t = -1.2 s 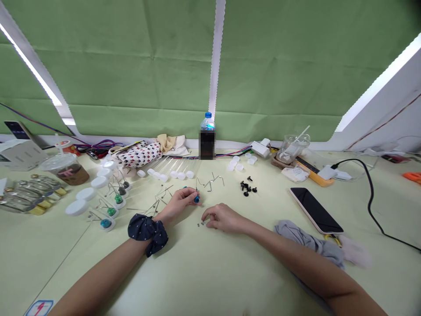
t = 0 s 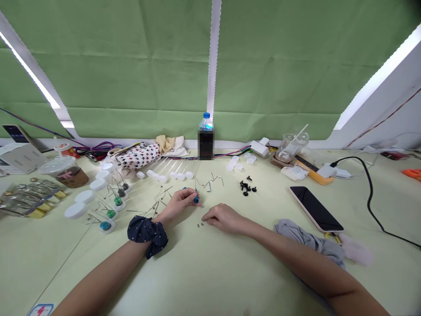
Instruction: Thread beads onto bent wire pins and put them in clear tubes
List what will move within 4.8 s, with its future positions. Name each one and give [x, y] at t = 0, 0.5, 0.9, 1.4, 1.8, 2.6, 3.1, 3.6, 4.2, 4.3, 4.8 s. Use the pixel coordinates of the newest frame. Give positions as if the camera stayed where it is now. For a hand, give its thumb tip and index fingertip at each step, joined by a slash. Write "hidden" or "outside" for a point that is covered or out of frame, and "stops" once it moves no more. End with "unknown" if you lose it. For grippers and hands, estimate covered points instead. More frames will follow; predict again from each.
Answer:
left hand: [197, 195]/[199, 198] [196, 194]/[198, 196] [195, 194]/[197, 194] [200, 202]/[202, 197] [202, 204]/[203, 198] stops
right hand: [210, 221]/[202, 225] [209, 220]/[202, 224] [207, 218]/[203, 221] [209, 201]/[203, 200] [209, 201]/[203, 200] [209, 202]/[206, 204] [210, 201]/[207, 202] stops

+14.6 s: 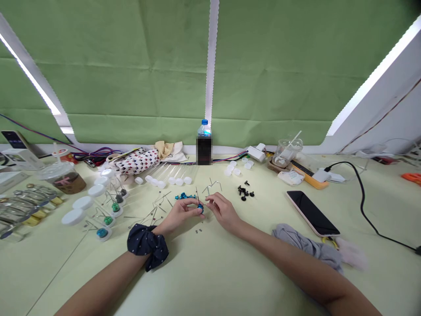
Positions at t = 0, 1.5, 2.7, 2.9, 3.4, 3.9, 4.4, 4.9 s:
blue metal bead with wire pin: [201, 208] [199, 206] [192, 198] [192, 198] [193, 198] [192, 198] stops
left hand: [201, 211]/[203, 206] [199, 207]/[202, 203] [190, 196]/[192, 193] [190, 195]/[192, 193] [191, 196]/[192, 194] [189, 195]/[191, 193] stops
right hand: [209, 204]/[205, 203] [213, 202]/[210, 207] [213, 204]/[212, 206] [213, 204]/[212, 207] [213, 206]/[212, 207] [213, 205]/[212, 207] [215, 201]/[214, 203] [247, 200]/[241, 200]

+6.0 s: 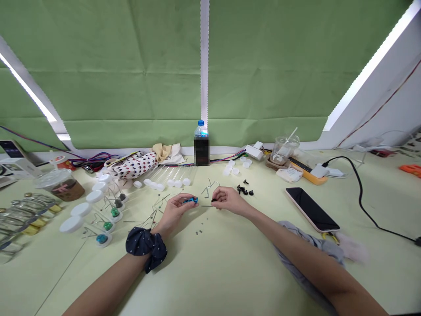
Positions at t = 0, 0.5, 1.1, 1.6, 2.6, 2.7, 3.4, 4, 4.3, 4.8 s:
black thumb screw: [214, 200] [205, 202] [205, 205] stops
left hand: [194, 203]/[193, 197] [197, 208]/[196, 200] [198, 211]/[197, 203] stops
right hand: [212, 205]/[212, 200] [209, 204]/[206, 200] [207, 209]/[207, 203] [207, 207]/[207, 204] [207, 205]/[208, 204] [207, 206]/[207, 203] [208, 203]/[208, 204] [207, 203]/[207, 211] [208, 203]/[208, 205] [207, 204]/[207, 209]

